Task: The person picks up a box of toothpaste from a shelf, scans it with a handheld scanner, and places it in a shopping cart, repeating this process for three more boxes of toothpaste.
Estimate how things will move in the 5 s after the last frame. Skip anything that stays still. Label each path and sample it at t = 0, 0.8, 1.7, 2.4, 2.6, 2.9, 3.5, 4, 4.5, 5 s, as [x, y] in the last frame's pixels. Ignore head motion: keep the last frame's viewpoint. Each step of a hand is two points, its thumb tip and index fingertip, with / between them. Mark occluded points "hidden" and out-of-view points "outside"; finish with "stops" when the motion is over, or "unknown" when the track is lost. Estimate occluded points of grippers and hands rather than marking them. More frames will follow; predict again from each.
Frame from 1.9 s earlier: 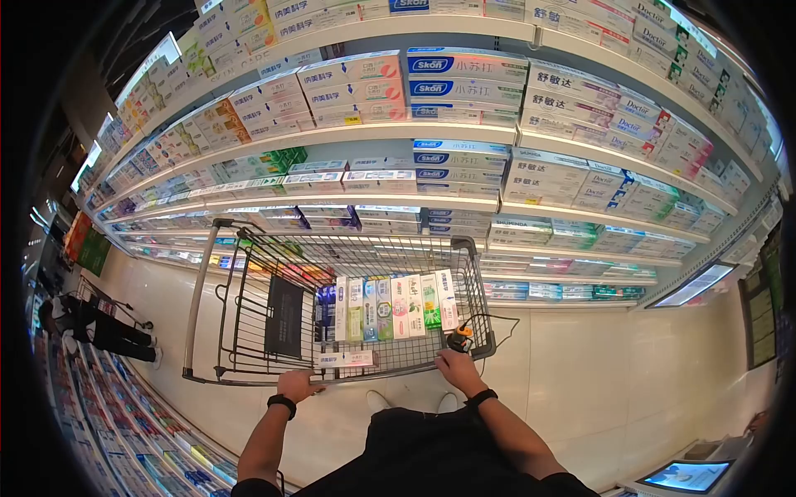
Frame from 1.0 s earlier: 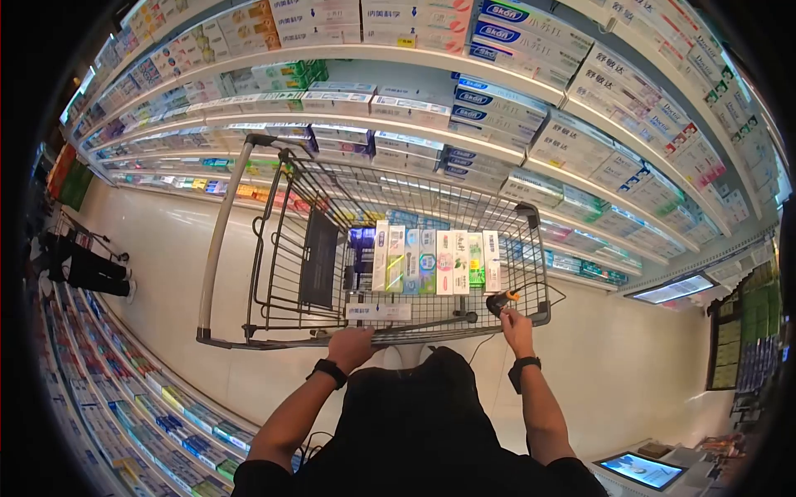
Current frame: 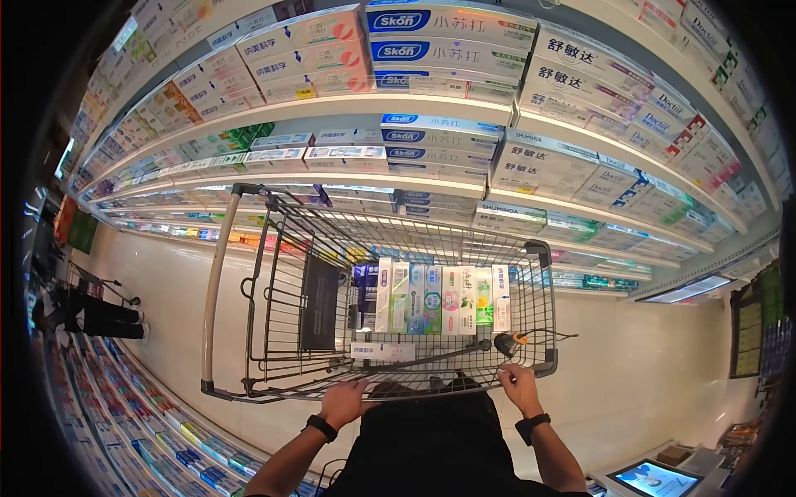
blue and white Skon toothpaste box: [442, 133] [442, 133] [442, 134] [446, 202] [458, 236] [467, 297] [456, 416] [490, 405] [478, 415] [456, 437]
left hand: [378, 404]/[364, 384] [385, 133]/[363, 134] [393, 128]/[393, 133] [377, 206]/[372, 209] [380, 243]/[380, 246] [376, 305]/[383, 305] [357, 430]/[362, 403] [396, 417]/[410, 399] [384, 431]/[396, 407] [369, 447]/[379, 419]
right hand: [501, 374]/[503, 371] [499, 243]/[508, 214] [477, 167]/[494, 144] [507, 235]/[518, 203] [521, 259]/[529, 233] [537, 313]/[543, 289] [537, 423]/[544, 388] [565, 411]/[563, 377] [549, 424]/[550, 383] [539, 446]/[530, 404]

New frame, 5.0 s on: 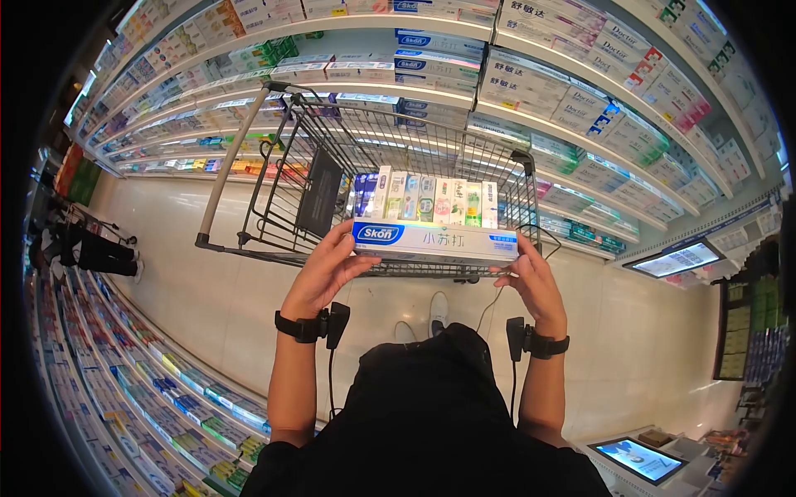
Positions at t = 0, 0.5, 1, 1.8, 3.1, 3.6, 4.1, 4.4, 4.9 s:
blue and white Skon toothpaste box: [435, 240] [424, 255] [429, 250] [422, 253] [413, 246] [413, 185] [375, 170] [349, 186] [353, 191]
black handheld barcode scanner: hidden hidden hidden hidden hidden hidden [490, 250] [491, 261] [533, 172]
left hand: [349, 234]/[362, 222] [340, 240]/[355, 222] [357, 244]/[368, 230] [365, 271]/[349, 223] [354, 258]/[349, 213] [398, 186]/[405, 178] [372, 175]/[369, 170] [346, 189]/[345, 187] [352, 196]/[348, 189]
right hand: [521, 259]/[508, 232] [506, 256]/[504, 242] [501, 262]/[511, 225] [513, 244]/[484, 243] [517, 254]/[488, 220] [490, 195]/[485, 153] [493, 241]/[496, 244] [495, 259]/[497, 256] [548, 204]/[551, 180]

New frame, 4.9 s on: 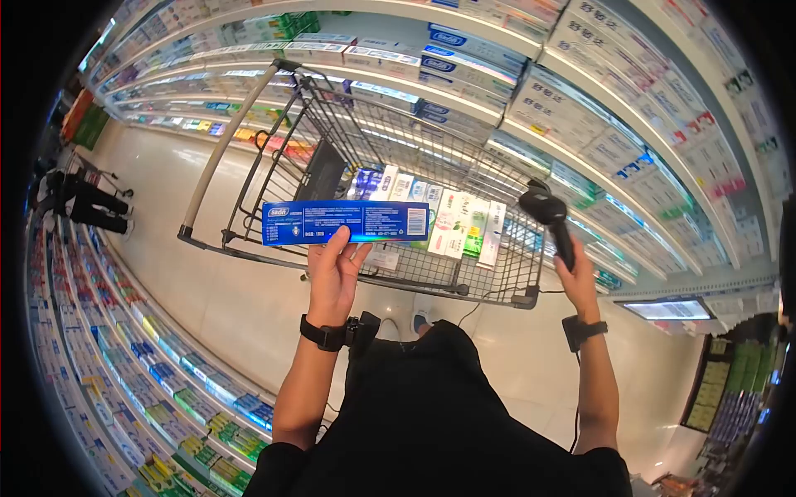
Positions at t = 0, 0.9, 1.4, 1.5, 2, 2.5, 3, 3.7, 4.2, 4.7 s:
blue and white Skon toothpaste box: [346, 222] [513, 269] [522, 245] [503, 234] [387, 184] [340, 169] [362, 179] [445, 240] [448, 239] [439, 270]
black handheld barcode scanner: [550, 217] [555, 344] [565, 314] [563, 307] [503, 275] [495, 290] [491, 277] hidden hidden [493, 278]
left hand: [344, 230]/[340, 217] [519, 287]/[519, 272] [533, 258]/[528, 245] [512, 245]/[506, 232] [387, 186]/[387, 179] [337, 168]/[341, 163] [359, 179]/[361, 171] [446, 265]/[443, 222] [357, 241]/[343, 214] [352, 249]/[342, 231]
right hand: [557, 259]/[567, 233] [565, 382]/[570, 351] [579, 342]/[582, 317] [578, 333]/[581, 308] [518, 282]/[513, 271] [501, 285]/[504, 287] [498, 274]/[504, 269] [499, 261]/[475, 261] [472, 257]/[473, 237] [454, 285]/[455, 265]

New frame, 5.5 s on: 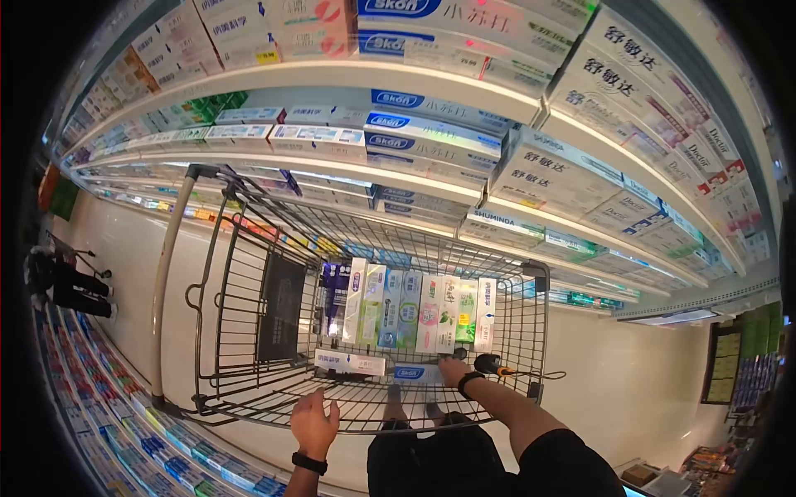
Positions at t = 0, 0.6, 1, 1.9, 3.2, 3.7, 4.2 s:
blue and white Skon toothpaste box: [432, 143] [431, 140] [428, 139] [491, 271] [544, 309] [534, 309] [517, 326]
left hand: [334, 404]/[322, 390] [335, 405]/[322, 397] [335, 406]/[324, 401] [431, 276]/[435, 265] [513, 338]/[517, 319] [500, 333]/[503, 313] [473, 324]/[484, 325]
right hand: [442, 379]/[442, 368] [449, 162]/[453, 130] [454, 159]/[459, 134] [571, 321]/[576, 287] [650, 328]/[623, 321] [625, 334]/[610, 319] [617, 337]/[599, 336]

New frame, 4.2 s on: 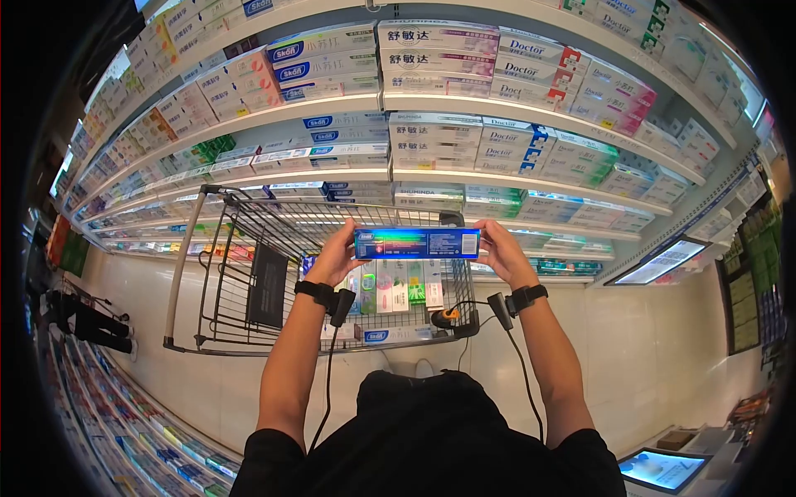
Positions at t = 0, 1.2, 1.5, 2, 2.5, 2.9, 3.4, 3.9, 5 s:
blue and white Skon toothpaste box: [417, 244] [419, 238] [413, 234] [367, 239] [315, 259] [301, 263] [329, 248] [354, 242] [309, 273]
black handheld barcode scanner: [445, 318] [445, 318] [445, 318] [445, 318] [441, 316] [445, 324] [456, 242] [453, 280] [444, 313]
left hand: [351, 219]/[367, 227] [371, 236]/[372, 224] [358, 223]/[369, 226] [364, 247]/[363, 236] [315, 261]/[315, 256] [299, 262]/[299, 261] [329, 250]/[330, 251] [358, 247]/[356, 249] [310, 273]/[310, 275]
right hand: [487, 221]/[473, 226] [480, 219]/[468, 217] [471, 229]/[461, 224] [430, 225]/[409, 242] [437, 312]/[448, 304] [447, 323]/[449, 320] [471, 269]/[467, 239] [461, 299]/[457, 282] [457, 315]/[456, 310]

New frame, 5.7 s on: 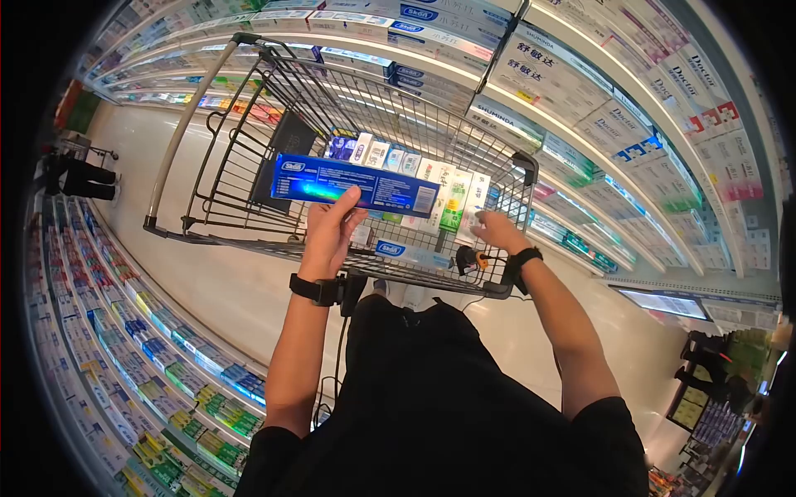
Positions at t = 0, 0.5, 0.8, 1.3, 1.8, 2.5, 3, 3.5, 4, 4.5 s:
metal shopping cart: [351, 180] [351, 180] [351, 180] [351, 180] [351, 180] [351, 180] [351, 180] [361, 170] [372, 183] [401, 202]
blue and white Skon toothpaste box: [356, 186] [404, 218] [414, 228] [410, 251] [410, 257] [404, 260] [413, 258] stops
left hand: [355, 191]/[354, 185] [398, 250]/[409, 206] [350, 221]/[345, 196] [338, 233]/[337, 217] [345, 235]/[343, 223] [350, 242]/[348, 230] [350, 247]/[347, 233] [348, 243]/[342, 231] [367, 255]/[360, 246] [416, 298]/[410, 286]
right hand: [471, 228]/[476, 222] [448, 245]/[423, 230] [433, 251]/[437, 223] [427, 262]/[426, 241] [426, 260]/[422, 245] [407, 272]/[409, 254] [424, 224]/[431, 197] [474, 309]/[480, 293] [494, 311]/[499, 300] [521, 337]/[528, 332]

